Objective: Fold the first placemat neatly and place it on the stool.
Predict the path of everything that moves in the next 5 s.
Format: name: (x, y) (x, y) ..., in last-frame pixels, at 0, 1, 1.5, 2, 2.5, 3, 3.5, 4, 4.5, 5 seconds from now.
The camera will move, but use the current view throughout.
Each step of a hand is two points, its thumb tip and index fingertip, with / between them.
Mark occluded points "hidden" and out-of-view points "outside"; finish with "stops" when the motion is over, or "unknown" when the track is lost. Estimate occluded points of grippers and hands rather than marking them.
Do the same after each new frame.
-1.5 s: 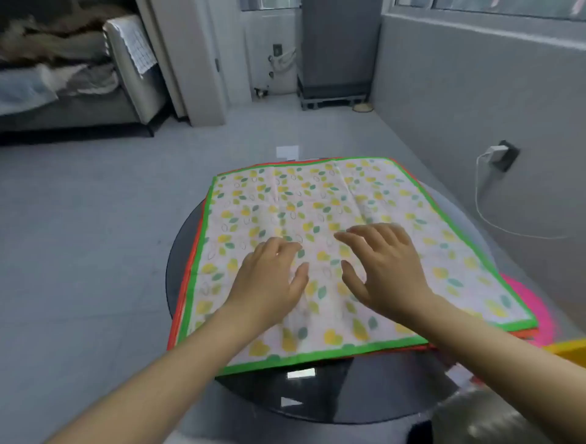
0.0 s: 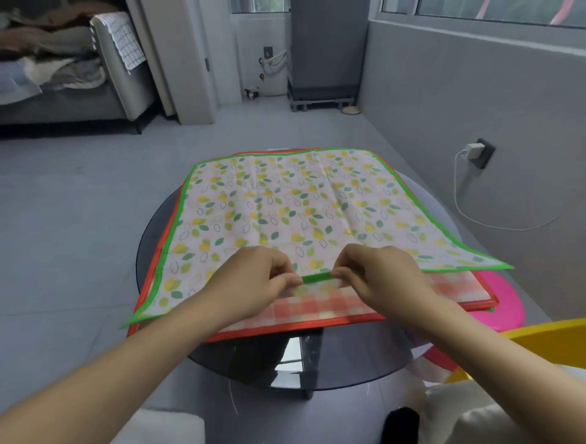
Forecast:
lemon-print placemat with green trim: (298, 215) (297, 220) (299, 217) (302, 215) (305, 217) (313, 228) (309, 229) (307, 228) (307, 245) (304, 240)
left hand: (304, 275)/(296, 286) (275, 206)/(275, 209) (300, 224)/(296, 212) (303, 234)/(296, 208) (315, 245)/(308, 218) (315, 255)/(311, 223) (251, 257)/(243, 225) (269, 216)/(264, 201) (281, 170)/(281, 167) (280, 148)/(279, 157)
right hand: (330, 263)/(332, 264) (314, 205)/(316, 204) (314, 205)/(311, 199) (361, 226)/(363, 205) (356, 219)/(358, 197) (335, 243)/(335, 218) (333, 245)/(334, 217) (333, 214)/(332, 197) (325, 173)/(327, 170) (329, 150)/(330, 155)

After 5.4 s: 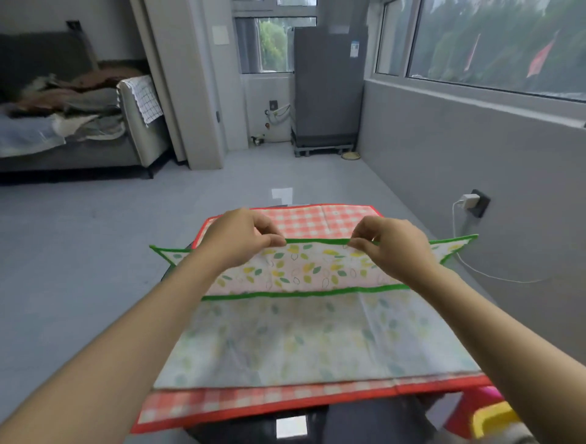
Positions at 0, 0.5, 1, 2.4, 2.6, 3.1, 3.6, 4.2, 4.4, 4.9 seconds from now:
lemon-print placemat with green trim: (316, 307) (322, 329) (320, 335) (326, 334) (325, 333) (313, 331) (321, 330) stops
left hand: (288, 237)/(284, 241) (292, 362)/(288, 366) (297, 388)/(285, 379) (322, 315)/(315, 283) (321, 313)/(315, 283) (283, 311)/(281, 283) (240, 310)/(235, 285) (224, 301)/(205, 293) (205, 295)/(196, 289) (191, 276)/(187, 282)
right hand: (347, 236)/(352, 238) (359, 353)/(365, 356) (361, 379)/(366, 373) (391, 296)/(401, 272) (378, 292)/(387, 268) (318, 309)/(318, 281) (316, 307)/(315, 281) (258, 335)/(264, 291) (256, 340)/(263, 291) (261, 372)/(264, 295)

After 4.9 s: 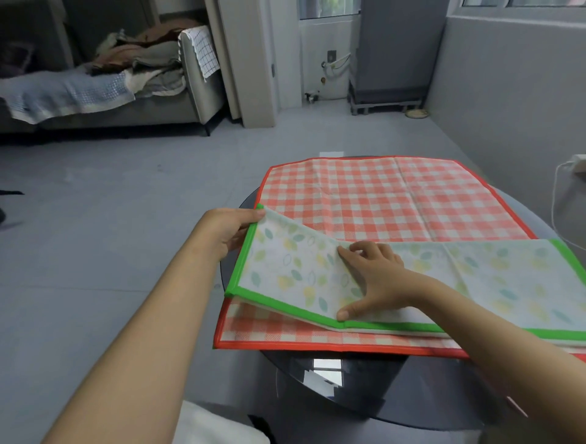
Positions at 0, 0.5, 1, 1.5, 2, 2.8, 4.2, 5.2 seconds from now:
lemon-print placemat with green trim: (403, 282) (436, 283) (485, 286) (470, 287) (446, 269) (449, 266) (443, 259) (449, 297)
left hand: (266, 215)/(262, 219) (331, 172)/(321, 181) (445, 221)/(425, 222) (428, 249)/(421, 248) (419, 267)/(401, 255) (429, 273)/(418, 239) (405, 221)/(400, 226) (432, 261)/(419, 240)
right hand: (336, 314)/(336, 242) (376, 244)/(373, 228) (448, 258)/(441, 263) (438, 286)/(444, 257) (459, 257)/(445, 244) (465, 283)/(480, 252) (495, 244)/(505, 247) (472, 271)/(471, 256)

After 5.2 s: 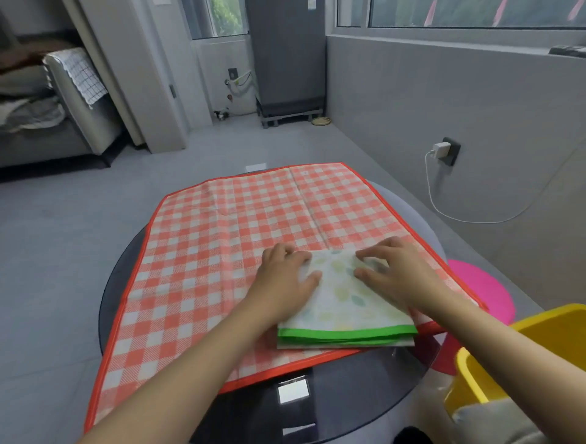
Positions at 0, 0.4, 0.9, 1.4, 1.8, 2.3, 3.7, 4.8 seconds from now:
lemon-print placemat with green trim: (341, 295) (341, 299) (337, 299) (346, 281) (348, 274) (435, 196) (489, 285) (459, 289)
left hand: (319, 265)/(310, 246) (334, 288)/(330, 254) (301, 283)/(270, 256) (309, 265)/(301, 241) (313, 268)/(306, 241) (390, 227)/(395, 206) (456, 268)/(448, 257) (450, 286)/(428, 268)
right hand: (354, 266)/(354, 252) (347, 282)/(354, 249) (369, 282)/(392, 254) (381, 270)/(393, 245) (384, 267)/(380, 247) (485, 218)/(474, 194) (517, 271)/(523, 254) (482, 287)/(489, 271)

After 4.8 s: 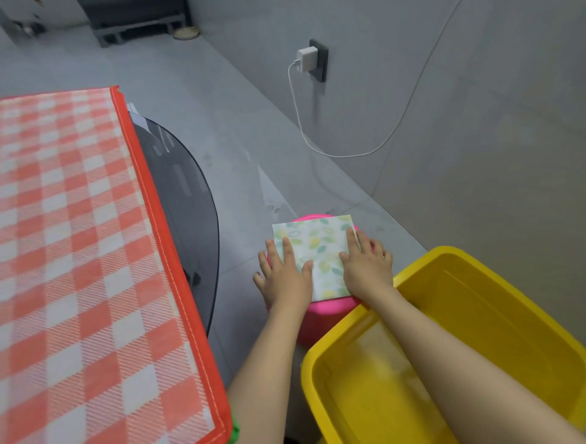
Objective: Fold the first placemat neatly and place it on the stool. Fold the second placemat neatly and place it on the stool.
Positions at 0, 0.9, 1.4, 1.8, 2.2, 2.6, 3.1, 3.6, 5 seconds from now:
lemon-print placemat with green trim: (319, 256) (308, 291) stops
red checkered placemat: (64, 256) (64, 256) (64, 256) (64, 256) (59, 247) (75, 258) (129, 240) (131, 241) (135, 238)

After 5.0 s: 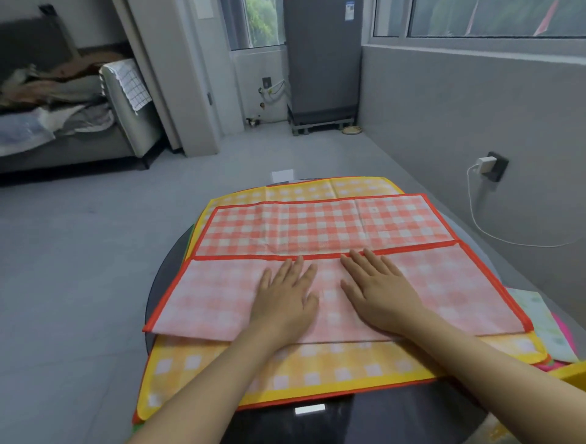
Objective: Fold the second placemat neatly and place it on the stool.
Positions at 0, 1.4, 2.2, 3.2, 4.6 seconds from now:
red checkered placemat: (328, 265) (320, 273) (350, 277) (355, 325) (348, 322)
left hand: (314, 286)/(313, 257) (291, 199)/(290, 198) (308, 180)/(301, 183) (318, 380)/(310, 375) (351, 296)/(344, 263)
right hand: (342, 276)/(342, 250) (346, 198)/(348, 197) (384, 166)/(387, 170) (422, 368)/(433, 368) (361, 291)/(357, 261)

